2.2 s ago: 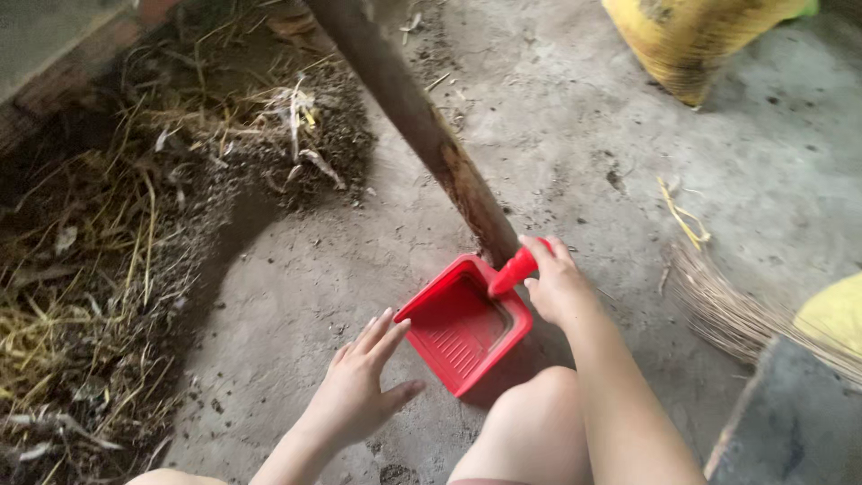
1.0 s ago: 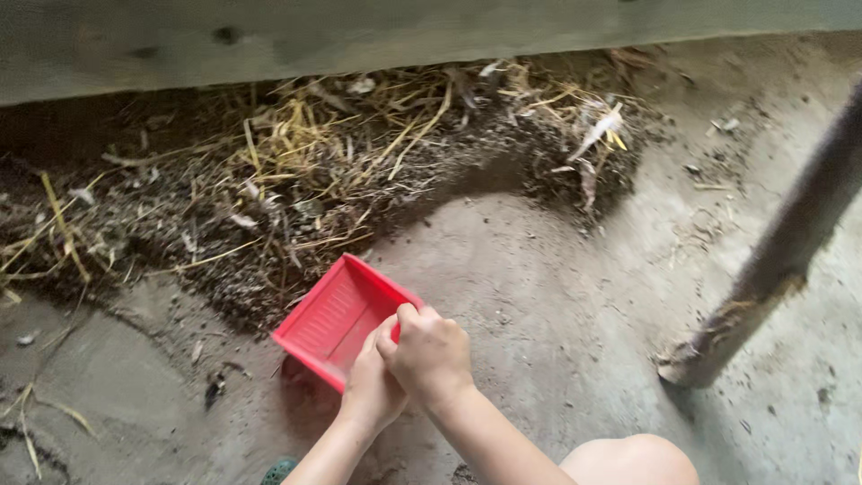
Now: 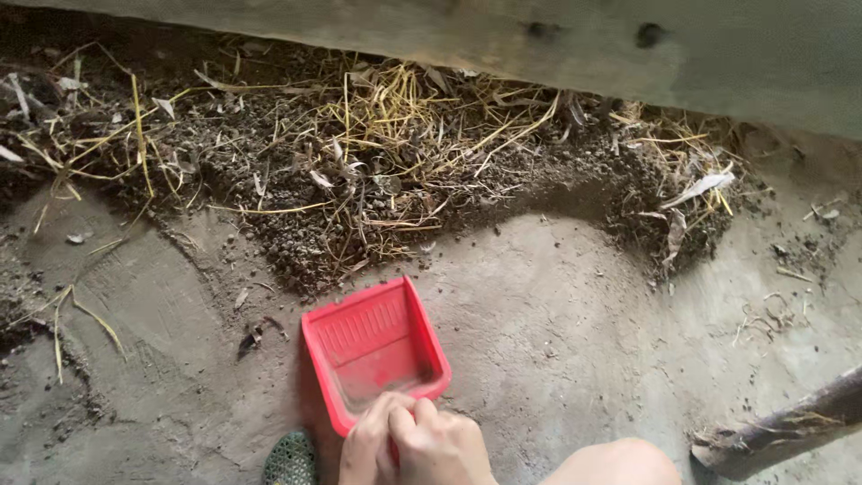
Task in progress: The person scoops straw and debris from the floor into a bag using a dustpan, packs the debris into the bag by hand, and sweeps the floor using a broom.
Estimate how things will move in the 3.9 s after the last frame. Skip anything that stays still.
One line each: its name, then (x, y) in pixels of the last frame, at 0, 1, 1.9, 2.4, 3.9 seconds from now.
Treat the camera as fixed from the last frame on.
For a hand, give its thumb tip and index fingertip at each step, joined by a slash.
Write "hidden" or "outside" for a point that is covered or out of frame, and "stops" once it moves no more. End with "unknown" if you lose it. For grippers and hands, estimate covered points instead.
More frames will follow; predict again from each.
red plastic dustpan: (376, 356) (327, 258) (330, 306) (366, 292) (454, 284)
left hand: (407, 423)/(413, 413) (347, 312)/(332, 286) (339, 320)/(388, 317) (420, 309)/(417, 294) (496, 354)/(487, 305)
right hand: (387, 441)/(404, 420) (307, 280)/(320, 273) (343, 319)/(363, 299) (397, 287)/(420, 272) (485, 302)/(495, 288)

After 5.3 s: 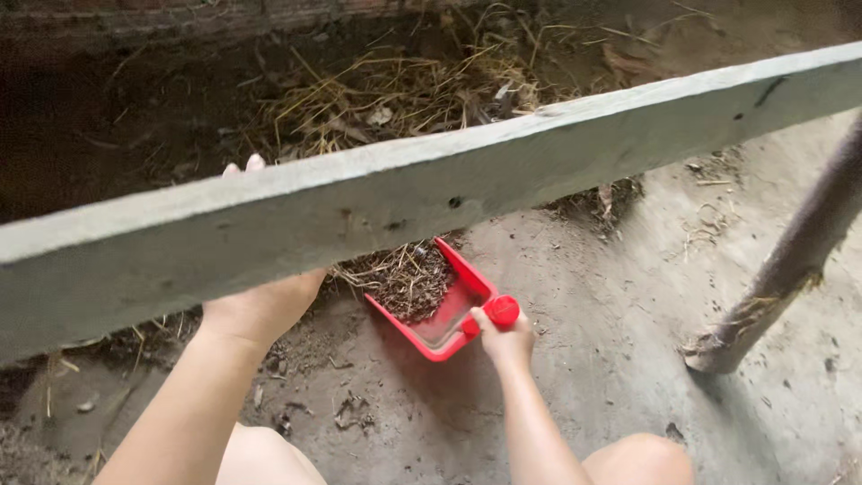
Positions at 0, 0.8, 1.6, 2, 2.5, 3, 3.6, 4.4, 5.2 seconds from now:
red plastic dustpan: (438, 303) (444, 303) (463, 308) (447, 303) (376, 256) (297, 204) (257, 366) hidden hidden
left hand: (332, 235)/(322, 184) (314, 211)/(306, 173) (326, 272)/(342, 245) (347, 277)/(343, 248) (375, 260)/(384, 245) (255, 321)/(268, 303) (227, 413)/(210, 401) unknown
right hand: (475, 311)/(490, 309) (488, 285)/(508, 287) (512, 300)/(523, 305) (486, 276)/(495, 271) (410, 231)/(408, 225) (427, 251)/(416, 246) (349, 331)/(355, 317) unknown

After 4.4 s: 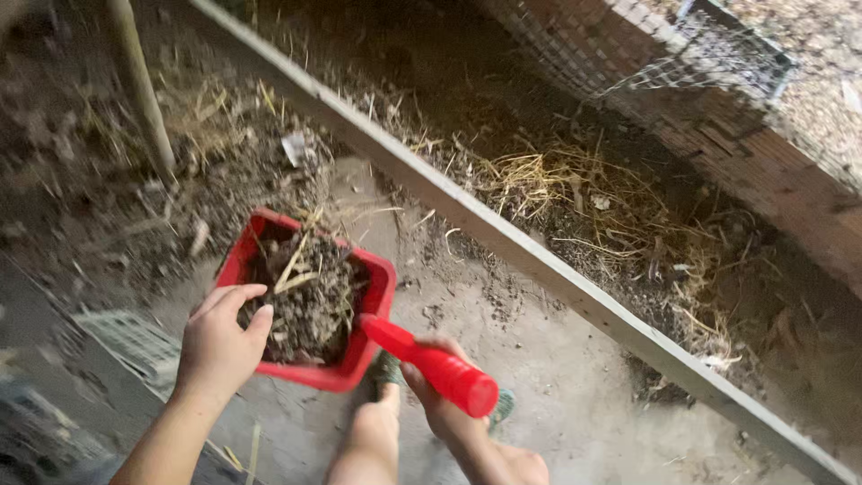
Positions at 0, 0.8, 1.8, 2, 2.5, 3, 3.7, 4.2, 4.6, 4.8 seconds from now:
red plastic dustpan: (310, 302) outside outside outside hidden hidden hidden hidden hidden hidden
left hand: (267, 309)/(259, 289) outside/(776, 471) outside outside outside outside outside outside outside outside
right hand: (404, 366)/(417, 345) outside outside unknown

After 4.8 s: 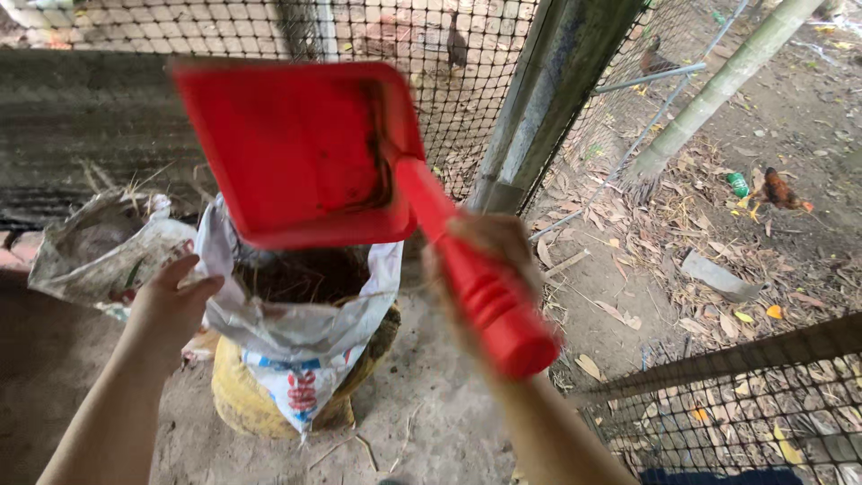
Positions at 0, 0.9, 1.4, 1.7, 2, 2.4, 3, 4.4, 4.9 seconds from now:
red plastic dustpan: (312, 159) outside outside outside outside outside outside outside outside
left hand: (218, 283)/(199, 260) outside outside outside outside outside outside outside outside
right hand: (431, 249)/(449, 229) outside outside outside outside outside outside outside outside

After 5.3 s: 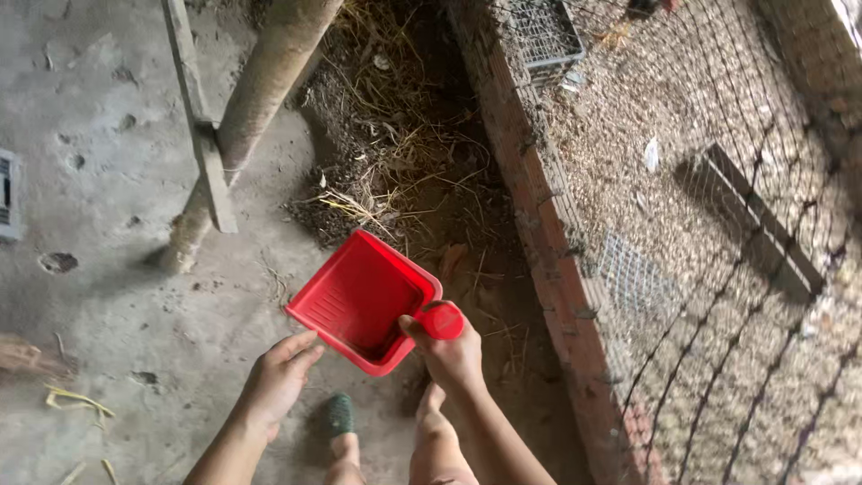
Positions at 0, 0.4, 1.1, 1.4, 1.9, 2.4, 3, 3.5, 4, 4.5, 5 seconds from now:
red plastic dustpan: (366, 302) (409, 260) (414, 240) (429, 248) (422, 258) (424, 281) (409, 287) (399, 251) (394, 250) (378, 232) (380, 230)
left hand: (319, 349)/(321, 334) (373, 323)/(368, 315) (394, 272)/(386, 263) (417, 268)/(408, 251) (421, 282)/(433, 302) (436, 302)/(447, 306) (425, 307)/(429, 313) (402, 271)/(406, 274) (399, 267)/(405, 271) (383, 255)/(381, 251) (373, 241)/(377, 234)
right hand: (406, 321)/(422, 320) (431, 277)/(445, 273) (426, 243)/(438, 241) (435, 236)/(445, 234) (426, 263)/(434, 259) (435, 303)/(443, 293) (425, 314)/(430, 302) (406, 266)/(412, 258) (401, 268)/(406, 260) (372, 240)/(380, 232) (376, 252)/(380, 232)

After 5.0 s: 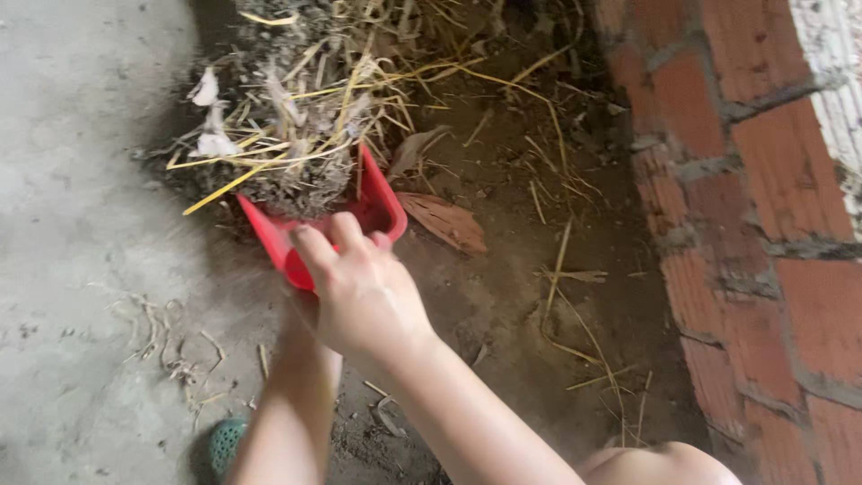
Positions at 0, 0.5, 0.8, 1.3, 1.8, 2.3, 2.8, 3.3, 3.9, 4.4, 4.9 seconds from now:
red plastic dustpan: (323, 216) (315, 162) (310, 167) (303, 161) (317, 282) (277, 165) (282, 138) (299, 130) (341, 195) (384, 265) hidden
left hand: (315, 239)/(329, 214) (290, 179)/(289, 156) (297, 239)/(312, 245) (337, 250)/(343, 270) (299, 382)/(309, 358) (237, 202)/(246, 180) (282, 182)/(300, 196) (347, 268)/(351, 272) (419, 330)/(448, 353) (494, 463)/outside unknown
right hand: (303, 300)/(306, 236) (269, 219)/(261, 153) (290, 314)/(294, 258) (323, 328)/(327, 272) (264, 439)/(248, 364) (197, 231)/(180, 170) (257, 251)/(249, 190) (337, 353)/(327, 321) (404, 467)/(448, 369) outside unknown

